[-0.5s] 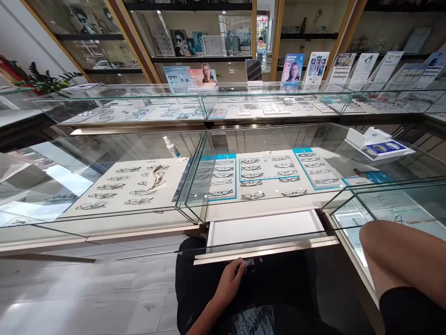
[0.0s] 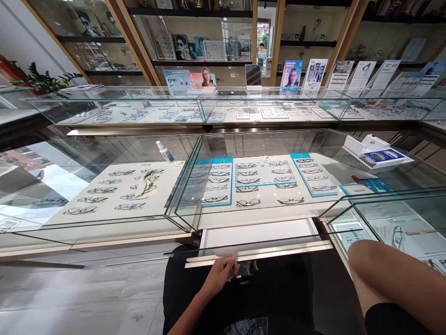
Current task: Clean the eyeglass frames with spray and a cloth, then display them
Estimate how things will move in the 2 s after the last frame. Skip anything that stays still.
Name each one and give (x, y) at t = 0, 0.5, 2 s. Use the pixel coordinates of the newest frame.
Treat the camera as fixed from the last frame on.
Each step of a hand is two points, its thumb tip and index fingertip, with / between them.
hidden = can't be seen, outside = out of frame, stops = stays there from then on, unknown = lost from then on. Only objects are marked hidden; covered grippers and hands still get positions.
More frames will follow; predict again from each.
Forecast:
white display case drawer with gold edge: (259, 239) (255, 232) (257, 228)
left hand: (237, 255)/(237, 273) (237, 234)/(237, 249) (160, 183)/(152, 177)

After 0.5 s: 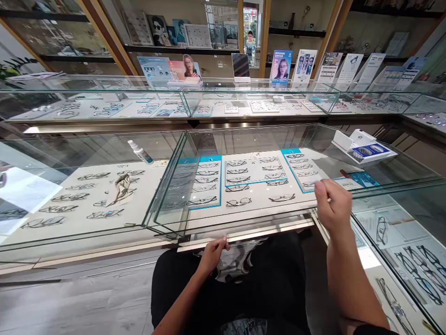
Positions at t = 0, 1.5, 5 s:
left hand: (227, 236)/(228, 251) (136, 188)/(126, 182) unknown
right hand: (318, 186)/(323, 201) (306, 185)/(307, 183) (203, 210)/(213, 189)

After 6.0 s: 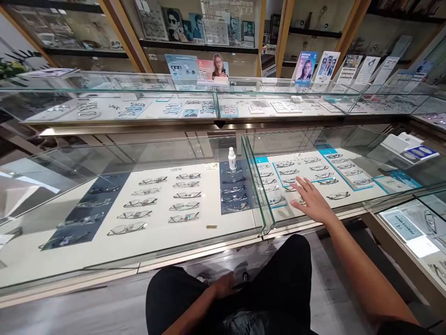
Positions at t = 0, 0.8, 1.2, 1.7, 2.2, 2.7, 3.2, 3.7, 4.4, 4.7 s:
white display case drawer with gold edge: (201, 253) (206, 258) (209, 287) stops
bunch of dark metal-framed eyeglasses: (234, 203) (234, 203) (234, 203) (234, 203) (234, 203) (240, 200) (240, 199) (240, 200) (246, 260) (263, 268)
left hand: (243, 278)/(240, 271) (207, 261)/(208, 265) (200, 328)/outside (226, 251)/(225, 250) (239, 208)/(239, 202) (236, 206)/(237, 206) (237, 205)/(236, 205) (238, 206)/(237, 207) (239, 273)/(234, 272) (251, 274)/(246, 274)
right hand: (290, 201)/(290, 185) (293, 197)/(295, 178) (295, 194)/(300, 175) (297, 191)/(303, 174) (298, 189)/(303, 175) stops

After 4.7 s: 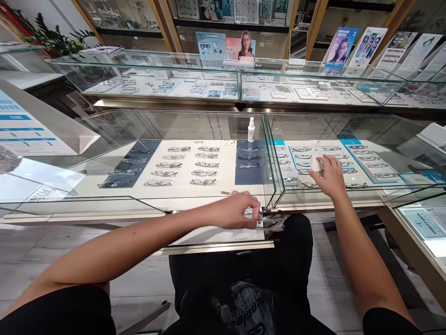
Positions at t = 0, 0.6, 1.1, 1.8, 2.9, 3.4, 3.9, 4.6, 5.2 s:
bunch of dark metal-framed eyeglasses: (268, 220) (250, 168) (248, 166) (244, 168) stops
bunch of black-framed eyeglasses: (248, 155) (248, 155) (248, 155) (248, 155) (248, 155) (248, 155) (248, 155) (248, 155) (251, 140)
left hand: (256, 224)/(252, 224) (245, 172)/(241, 172) (247, 172)/(242, 164) (254, 205)/(250, 203) (254, 228)/(244, 227) (250, 194)/(246, 195) unknown
right hand: (309, 170)/(315, 159) (310, 168)/(316, 159) (308, 227)/(309, 244) (300, 249)/(302, 263) unknown

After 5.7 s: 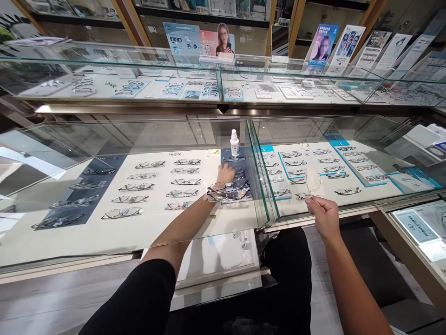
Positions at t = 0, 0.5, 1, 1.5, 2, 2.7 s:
bunch of black-framed eyeglasses: (236, 172) (239, 206) (239, 278) hidden (241, 167) (235, 169)
small white spray bottle: (234, 143) (234, 143) (234, 143) (237, 142) (276, 137) (271, 137)
left hand: (238, 177)/(236, 179) (237, 209)/(235, 210) (231, 256)/(228, 254) (230, 289)/(221, 286) (227, 166)/(223, 166) (232, 171)/(229, 169)
right hand: (305, 198)/(325, 214) (294, 182)/(308, 194) (246, 144)/(254, 135) (231, 145)/(235, 142) (270, 134)/(271, 135) (265, 137)/(268, 138)

